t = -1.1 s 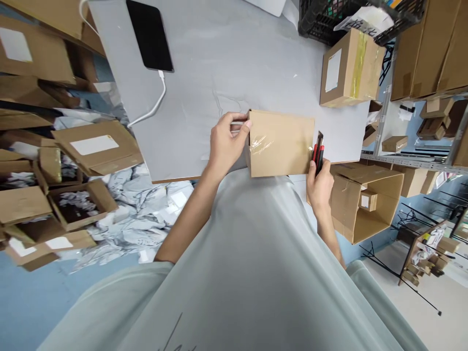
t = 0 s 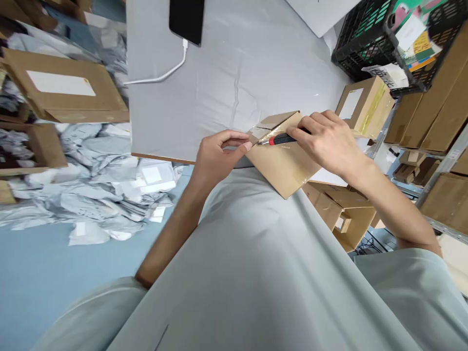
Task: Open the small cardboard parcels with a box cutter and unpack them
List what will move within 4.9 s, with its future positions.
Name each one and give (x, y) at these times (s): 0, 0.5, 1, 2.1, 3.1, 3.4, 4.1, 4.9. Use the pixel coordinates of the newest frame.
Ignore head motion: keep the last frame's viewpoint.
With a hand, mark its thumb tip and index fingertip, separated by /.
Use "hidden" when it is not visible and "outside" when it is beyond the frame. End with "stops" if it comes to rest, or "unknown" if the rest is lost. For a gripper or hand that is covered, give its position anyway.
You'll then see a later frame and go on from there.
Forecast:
small oblong cardboard parcel: (284, 156) (281, 154) (280, 155) (281, 154) (279, 156) (280, 156) (287, 156) (303, 165)
red and black box cutter: (282, 139) (279, 133) (278, 131) (308, 110) (278, 134) (278, 132) (326, 117) (332, 142)
left hand: (252, 144)/(249, 140) (250, 140)/(252, 136) (251, 142)/(252, 133) (261, 148)/(257, 143) (258, 150)/(252, 140) (260, 151)/(252, 139) (265, 149)/(265, 142) (277, 163)/(279, 156)
right hand: (300, 131)/(290, 137) (293, 121)/(291, 130) (285, 116)/(285, 124) (315, 101)/(319, 111) (290, 124)/(284, 129) (286, 123)/(282, 126) (324, 118)/(323, 120) (334, 144)/(327, 152)

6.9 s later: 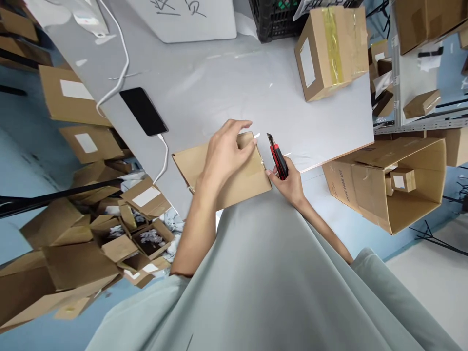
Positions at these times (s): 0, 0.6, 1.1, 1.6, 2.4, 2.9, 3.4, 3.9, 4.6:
small oblong cardboard parcel: (223, 174) (237, 179) (234, 181) (234, 182) (236, 179) (235, 181) (236, 181) (241, 185) (244, 190)
red and black box cutter: (278, 158) (278, 166) (273, 169) (272, 170) (270, 166) (269, 166) (269, 165) (277, 179) (290, 207)
left hand: (253, 141)/(255, 127) (248, 146)/(247, 133) (249, 146)/(247, 131) (248, 146)/(247, 133) (254, 139)/(244, 137) (254, 142)/(242, 138) (252, 143)/(242, 139) (259, 153)/(256, 151) (256, 157)/(254, 156)
right hand: (266, 171)/(272, 158) (280, 173)/(275, 159) (274, 175)/(271, 162) (275, 178)/(273, 164) (275, 177)/(272, 161) (273, 176)/(271, 161) (274, 174)/(271, 162) (283, 190)/(281, 180) (290, 212)/(288, 200)

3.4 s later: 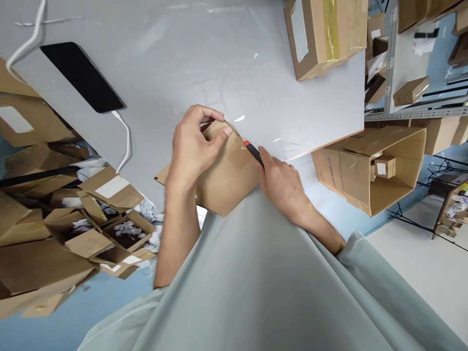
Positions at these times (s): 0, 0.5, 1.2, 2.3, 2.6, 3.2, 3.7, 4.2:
small oblong cardboard parcel: (216, 173) (222, 176) (227, 182) (227, 171) (225, 172) (225, 173) (219, 177) (221, 179)
red and black box cutter: (255, 154) (264, 169) (279, 199) (259, 142) (251, 140) (271, 165) (264, 166) (269, 175)
left hand: (233, 127)/(221, 122) (242, 139)/(239, 137) (239, 145)/(236, 143) (241, 141)/(226, 134) (241, 141)/(226, 134) (241, 141)/(227, 134) (241, 144)/(230, 136) (241, 145)/(234, 137)
right hand: (260, 164)/(257, 150) (271, 181)/(269, 170) (278, 203)/(276, 191) (261, 159)/(263, 156) (252, 157)/(256, 153) (280, 175)/(265, 154) (271, 179)/(260, 156) (278, 191)/(272, 166)

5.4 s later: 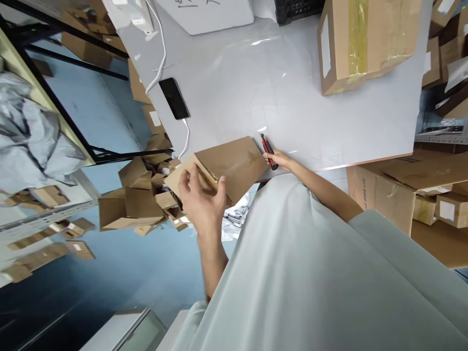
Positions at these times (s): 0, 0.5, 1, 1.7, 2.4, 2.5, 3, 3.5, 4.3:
small oblong cardboard parcel: (219, 173) (270, 147) (276, 146) (272, 144) (277, 145) (277, 145) (285, 151) (271, 151) (268, 157)
red and black box cutter: (268, 151) (327, 140) (316, 140) (254, 152) (256, 154) (257, 154) (291, 158) (377, 160) (305, 127)
left hand: (222, 179)/(193, 164) (250, 157)/(222, 132) (246, 164)/(242, 153) (244, 159)/(245, 157) (244, 159)/(246, 158) (244, 160)/(246, 158) (247, 162)/(247, 160) (235, 161)/(234, 158) (238, 165)/(233, 171)
right hand: (261, 155)/(266, 156) (320, 145)/(318, 149) (308, 149)/(310, 146) (253, 156)/(258, 154) (254, 156)/(260, 155) (257, 156)/(261, 155) (297, 160)/(297, 157) (378, 164)/(383, 164) (293, 159)/(299, 129)

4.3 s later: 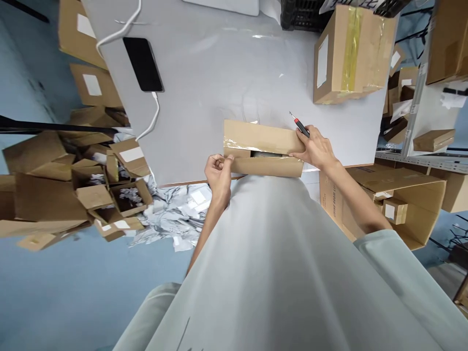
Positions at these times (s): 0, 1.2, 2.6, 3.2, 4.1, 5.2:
small oblong cardboard parcel: (263, 150) (261, 152) (244, 142) (273, 135) (270, 136) (270, 138)
red and black box cutter: (301, 127) (315, 153) (293, 146) (321, 131) (250, 166) (272, 147)
left hand: (230, 155)/(223, 160) (229, 154)/(224, 158) (200, 139)/(203, 145) (232, 131)/(230, 124) (238, 134)/(233, 123) (239, 136)/(234, 120)
right hand: (287, 155)/(295, 129) (318, 156)/(306, 143) (292, 145)/(289, 147) (314, 141)/(314, 129) (250, 176)/(253, 156) (261, 160)/(273, 138)

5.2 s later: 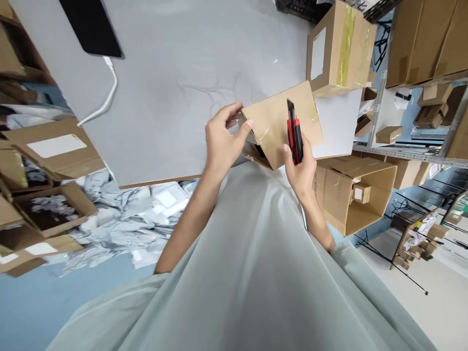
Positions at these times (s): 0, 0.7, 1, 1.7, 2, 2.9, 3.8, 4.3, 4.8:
small oblong cardboard parcel: (282, 127) (280, 124) (279, 121) (271, 120) (271, 119) (280, 122) stops
red and black box cutter: (294, 134) (301, 128) (333, 132) (318, 124) (319, 119) (323, 160) (299, 160) (296, 160) (290, 171)
left hand: (256, 122)/(246, 105) (259, 116)/(249, 97) (318, 129)/(315, 111) (313, 124)/(311, 111) (312, 125)/(314, 109) (314, 133)/(303, 132) (251, 126)/(252, 129) (180, 129)/(163, 113) (259, 149)/(261, 149)
right hand: (286, 146)/(292, 126) (290, 139)/(293, 122) (333, 140)/(330, 129) (320, 131)/(317, 118) (317, 128)/(319, 115) (322, 169)/(316, 156) (300, 170)/(293, 158) (295, 171)/(290, 158) (288, 182)/(282, 168)

